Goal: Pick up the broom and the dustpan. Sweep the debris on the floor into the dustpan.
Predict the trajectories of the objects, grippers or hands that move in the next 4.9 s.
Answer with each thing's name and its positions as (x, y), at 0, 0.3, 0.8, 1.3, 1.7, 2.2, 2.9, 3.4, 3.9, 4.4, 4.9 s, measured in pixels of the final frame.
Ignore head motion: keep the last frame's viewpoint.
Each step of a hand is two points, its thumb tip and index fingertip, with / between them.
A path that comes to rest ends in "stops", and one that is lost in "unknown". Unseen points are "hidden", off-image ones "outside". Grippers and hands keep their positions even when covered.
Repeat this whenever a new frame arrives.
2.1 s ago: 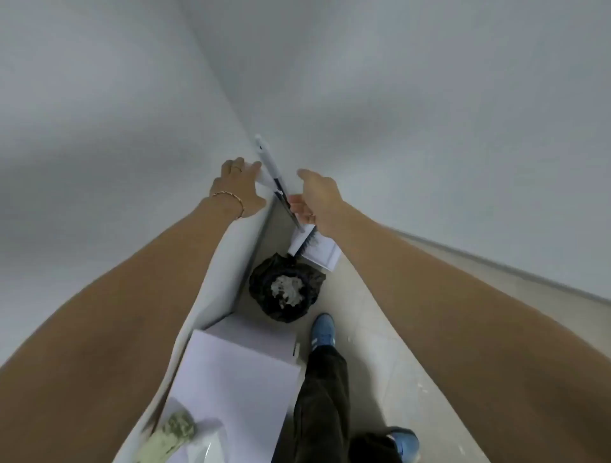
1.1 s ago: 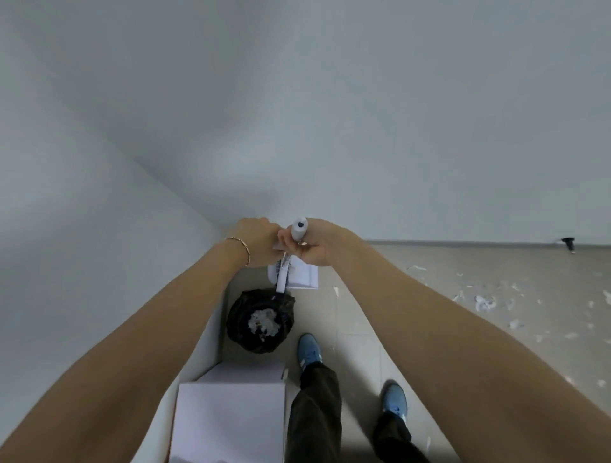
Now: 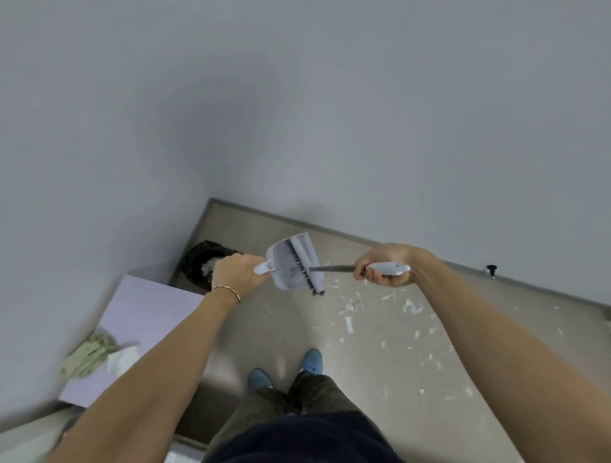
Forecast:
white broom with grey shaft: (329, 269) (315, 280) (318, 275) (311, 274) (312, 319) (315, 295) (332, 288) (311, 296) (331, 279) (313, 300) (322, 292)
white long-handled dustpan: (288, 263) (248, 283) (239, 321) (262, 345) (247, 367) (240, 364) (266, 322) (284, 294) (285, 294) (284, 301) (288, 328)
left hand: (273, 267)/(258, 275) (223, 299)/(219, 310) (209, 347)/(206, 352) (218, 405)/(215, 407) (205, 445)/(202, 453) (206, 423)/(203, 422) (240, 363)/(233, 360) (265, 320)/(260, 319) (260, 318)/(255, 322) (252, 324)/(251, 329) (265, 374)/(267, 387)
right hand: (360, 270)/(362, 268) (335, 304)/(338, 308) (335, 297)/(332, 300) (334, 296)/(331, 294) (341, 342)/(341, 339) (352, 319)/(349, 325) (351, 318)/(349, 314) (331, 326)/(327, 321) (348, 301)/(346, 303) (336, 322)/(332, 318) (343, 311)/(342, 313)

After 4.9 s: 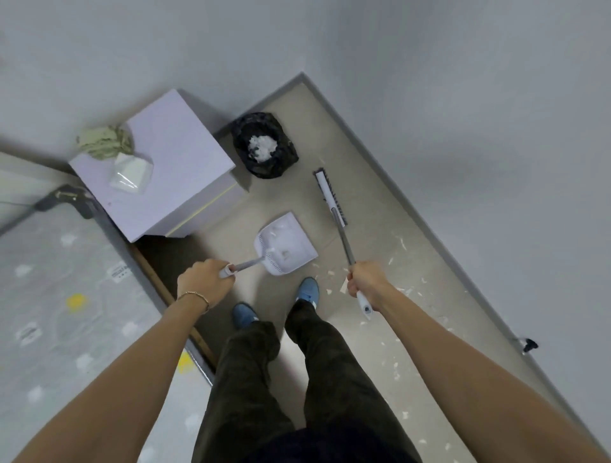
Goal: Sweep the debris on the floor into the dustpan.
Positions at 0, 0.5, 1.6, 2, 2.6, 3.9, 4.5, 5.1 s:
white broom with grey shaft: (344, 236) (322, 296) (402, 288) (396, 311) (344, 327) (322, 289) (280, 387) (300, 302)
white long-handled dustpan: (284, 245) (247, 338) (315, 298) (316, 282) (321, 278) (327, 236) (322, 268) (323, 266)
left hand: (232, 270)/(227, 282) (204, 393)/(203, 396) (264, 324)/(259, 327) (279, 283)/(273, 282) (279, 261)/(265, 262) (296, 205)/(292, 204) (326, 222)/(320, 217) (323, 220)/(321, 219)
right hand: (351, 271)/(349, 272) (343, 316)/(339, 321) (419, 321)/(413, 322) (397, 355)/(389, 354) (331, 358)/(330, 359) (298, 317)/(294, 314) (240, 395)/(241, 388) (260, 314)/(263, 316)

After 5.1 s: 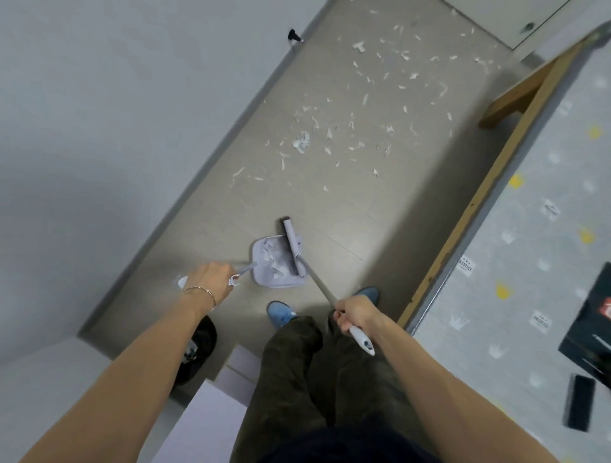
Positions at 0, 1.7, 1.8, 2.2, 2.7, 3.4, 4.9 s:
white broom with grey shaft: (314, 276) hidden (304, 139) (255, 150) (222, 165) (190, 181) (278, 100)
white long-handled dustpan: (274, 262) (239, 187) (226, 184) (187, 168) (165, 167) (144, 179) (231, 111)
left hand: (226, 279)/(226, 280) (192, 227)/(191, 237) (177, 223)/(176, 231) (136, 199)/(136, 205) (125, 187)/(128, 198) (101, 209)/(109, 215) (176, 135)/(177, 140)

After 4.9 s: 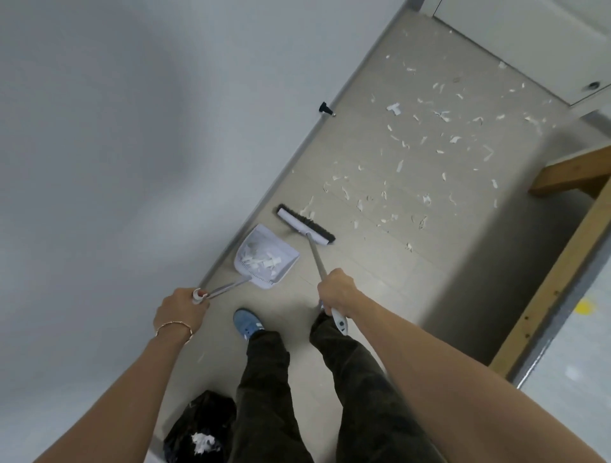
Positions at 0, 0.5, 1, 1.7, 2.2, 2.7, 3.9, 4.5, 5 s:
white broom with grey shaft: (315, 253) (308, 245) (273, 290) (279, 260) (224, 311) (253, 299) (322, 184) (345, 194) (338, 221)
white long-handled dustpan: (264, 258) (239, 264) (225, 272) (202, 308) (192, 315) (199, 304) (273, 211) (270, 214) (268, 227)
left hand: (206, 299)/(207, 301) (192, 310)/(194, 316) (185, 311)/(188, 315) (158, 377)/(166, 381) (148, 384)/(155, 389) (153, 370)/(156, 383) (233, 236)/(230, 246) (225, 243)/(222, 253) (220, 258)/(219, 263)
right hand: (326, 292)/(326, 290) (325, 284)/(326, 281) (304, 326)/(302, 326) (299, 298)/(301, 299) (246, 344)/(247, 337) (284, 328)/(280, 330) (329, 214)/(329, 216) (380, 224)/(373, 222) (351, 254)/(349, 252)

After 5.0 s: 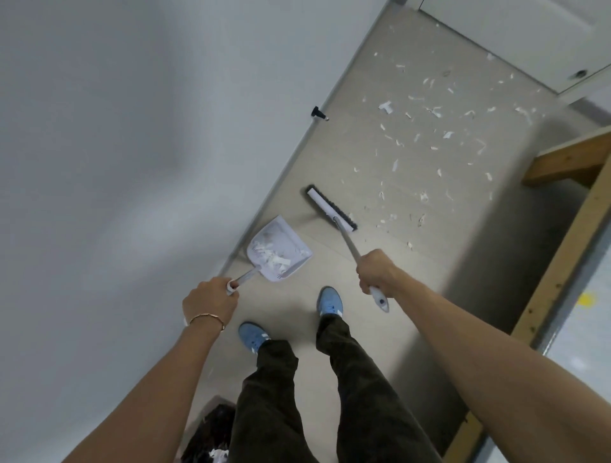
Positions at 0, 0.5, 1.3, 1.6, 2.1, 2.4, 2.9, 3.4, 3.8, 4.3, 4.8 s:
white broom with grey shaft: (347, 240) (344, 253) (326, 282) (360, 300) (343, 354) (300, 371) (365, 373) (455, 363) (546, 336) (528, 305) (517, 299)
white long-handled dustpan: (277, 250) (276, 257) (274, 275) (277, 299) (262, 341) (262, 344) (281, 345) (364, 335) (448, 313) (474, 279) (462, 266)
left hand: (231, 288)/(230, 291) (223, 295)/(222, 307) (215, 315)/(211, 336) (207, 340)/(203, 353) (202, 365)/(193, 382) (205, 362)/(199, 373) (217, 360)/(209, 373) (295, 345)/(286, 365) (392, 322)/(387, 338) (439, 291)/(432, 300) (423, 287)/(417, 296)
right hand: (364, 273)/(361, 271) (376, 295)/(369, 294) (360, 324)/(350, 325) (390, 345)/(379, 344) (342, 398)/(342, 390) (319, 416)/(313, 415) (386, 435)/(376, 421) (469, 421)/(457, 408) (564, 376)/(556, 376) (536, 339)/(528, 339) (551, 357)/(536, 355)

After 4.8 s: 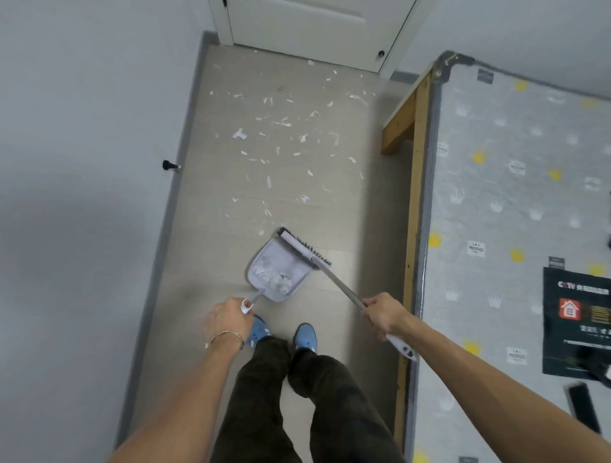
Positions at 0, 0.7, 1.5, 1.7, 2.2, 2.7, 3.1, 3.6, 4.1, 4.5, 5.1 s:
white broom with grey shaft: (333, 278) (288, 269) (273, 217) (260, 243) (245, 256) (205, 235) (200, 276) (267, 210) (348, 160) (320, 188) (323, 198)
white long-handled dustpan: (278, 270) (246, 271) (208, 278) (199, 274) (183, 278) (157, 287) (157, 285) (179, 258) (266, 180) (283, 173) (271, 183)
left hand: (244, 306)/(246, 316) (212, 321)/(211, 330) (172, 325)/(174, 338) (166, 322)/(171, 333) (145, 323)/(150, 333) (125, 335)/(129, 342) (120, 332)/(124, 339) (141, 297)/(144, 304) (229, 213)/(231, 222) (243, 198)/(242, 207) (224, 197)/(225, 208)
right hand: (369, 317)/(362, 319) (308, 300)/(305, 296) (299, 247)/(296, 245) (279, 266)/(282, 265) (287, 276)/(282, 275) (234, 263)/(237, 255) (236, 296)/(227, 295) (299, 239)/(292, 240) (366, 187)/(367, 186) (348, 219)/(344, 218) (330, 235)/(331, 229)

